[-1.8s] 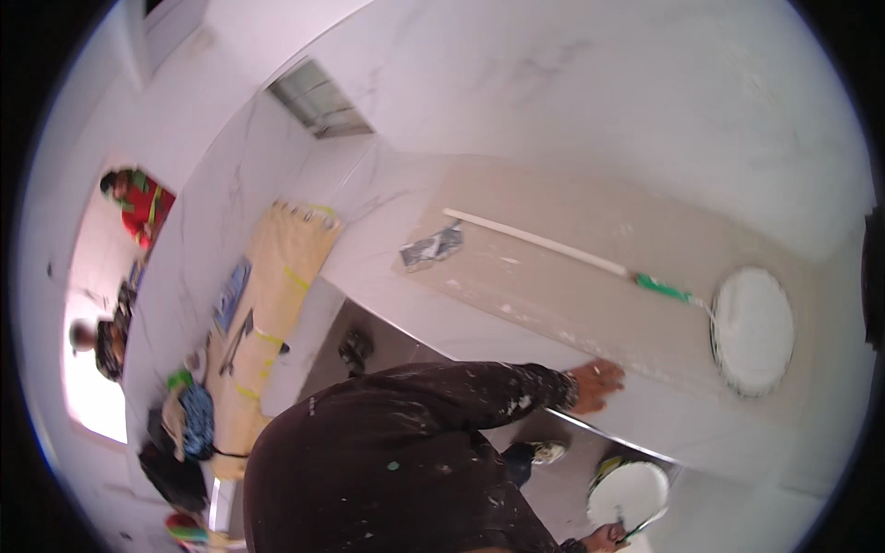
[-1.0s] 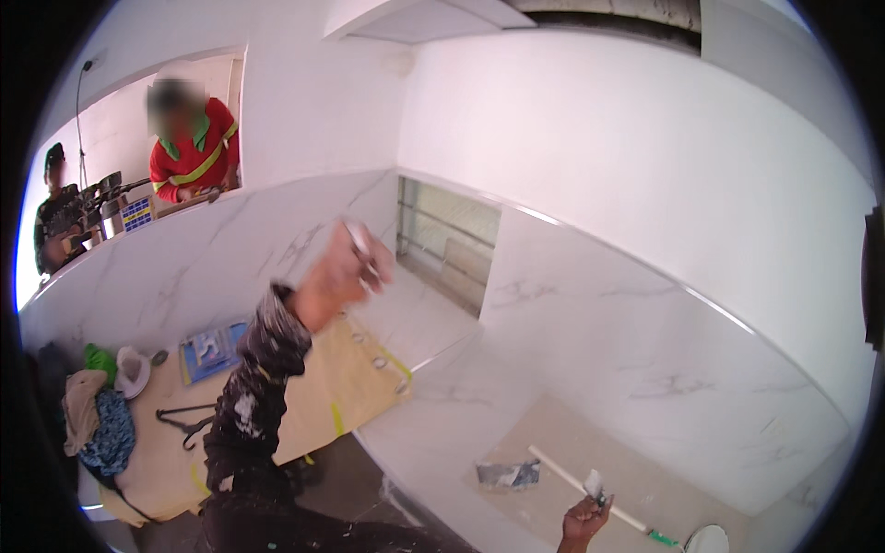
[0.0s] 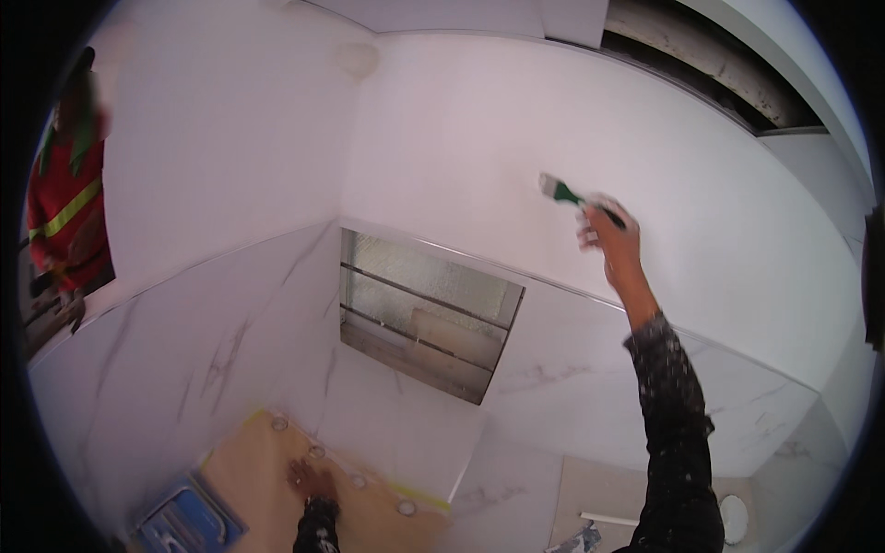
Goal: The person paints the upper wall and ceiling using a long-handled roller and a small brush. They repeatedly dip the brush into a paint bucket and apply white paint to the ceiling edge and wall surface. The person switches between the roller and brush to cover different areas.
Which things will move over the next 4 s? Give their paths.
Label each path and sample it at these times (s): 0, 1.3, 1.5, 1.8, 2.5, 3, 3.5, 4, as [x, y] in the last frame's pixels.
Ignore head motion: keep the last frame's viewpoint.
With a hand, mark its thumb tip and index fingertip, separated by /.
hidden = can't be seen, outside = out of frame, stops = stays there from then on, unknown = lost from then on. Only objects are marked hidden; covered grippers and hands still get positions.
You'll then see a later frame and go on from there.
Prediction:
small green-handled paintbrush: [568, 195] [457, 28] [436, 24] [440, 27] [483, 28] [548, 45] [447, 34] [455, 32]
right hand: [591, 208]/[587, 199] [459, 30]/[468, 24] [437, 24]/[447, 21] [447, 22]/[451, 26] [484, 21]/[492, 25] [541, 31]/[549, 38] [450, 38]/[454, 28] [464, 36]/[468, 26]

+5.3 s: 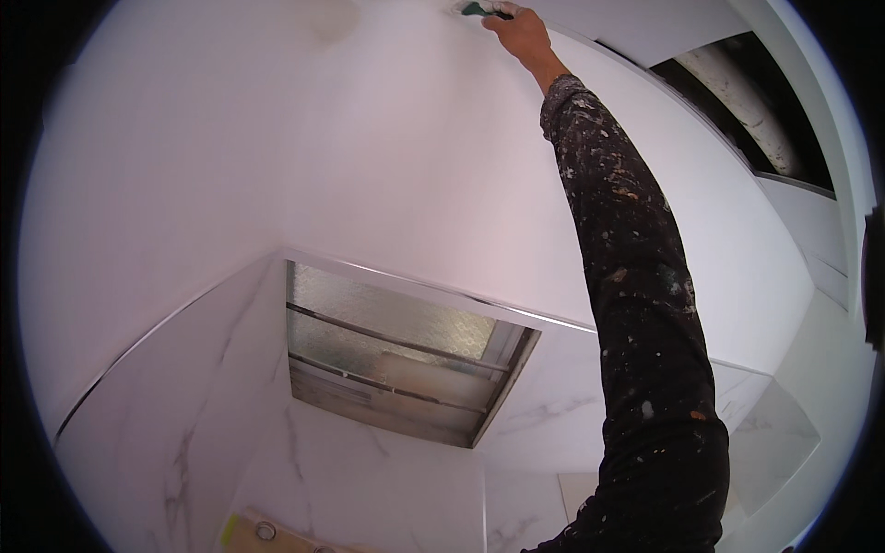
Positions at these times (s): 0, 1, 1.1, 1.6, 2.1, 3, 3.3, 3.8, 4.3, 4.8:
small green-handled paintbrush: [477, 10] [567, 46] [562, 47] [571, 49] [463, 24] [480, 29] [482, 30] [665, 235] [558, 515] outside
right hand: [487, 20]/[492, 9] [581, 53]/[581, 46] [580, 54]/[581, 49] [572, 44]/[578, 47] [469, 26]/[476, 21] [495, 35]/[499, 33] [492, 35]/[498, 28] [685, 275]/[689, 256] [577, 547]/[581, 541] outside

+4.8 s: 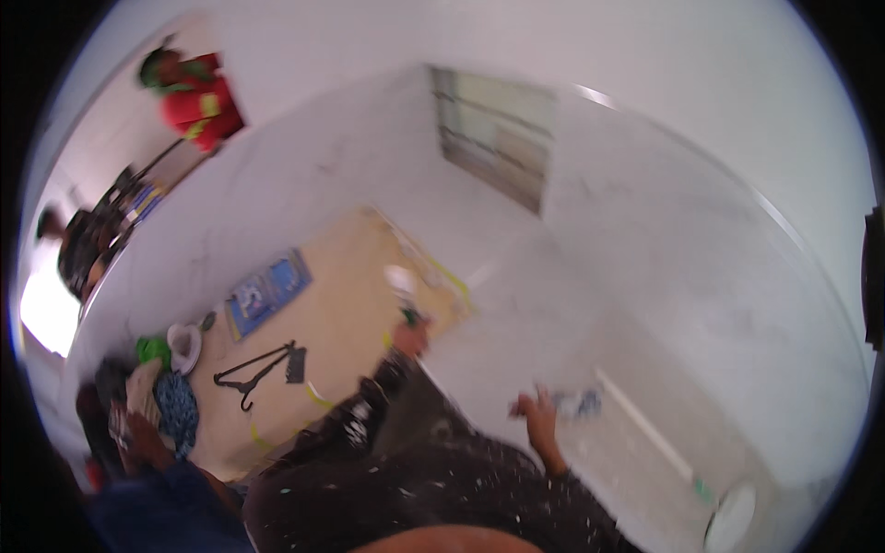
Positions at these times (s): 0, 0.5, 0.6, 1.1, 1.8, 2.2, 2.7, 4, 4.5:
small green-handled paintbrush: [408, 307] [405, 368] [393, 375] [369, 391] [372, 378] [314, 349] [271, 364] hidden [249, 339]
long-handled paint roller: [664, 444] [664, 444] [660, 445] [627, 409] [694, 453] [497, 253] [426, 87] [434, 34] [427, 27]
left hand: [428, 319]/[425, 328] [416, 380]/[416, 370] [401, 390]/[397, 383] [373, 410]/[366, 402] [377, 392]/[371, 388] [319, 361]/[317, 358] [285, 372]/[283, 367] [269, 362]/[270, 368] [270, 361]/[271, 370]
right hand: [519, 400]/[530, 381] [626, 454]/[638, 452] [636, 457]/[659, 452] [663, 445]/[666, 451] [653, 436]/[657, 433] [504, 296]/[516, 288] [420, 92]/[437, 80] [427, 27]/[445, 21] [418, 18]/[436, 15]

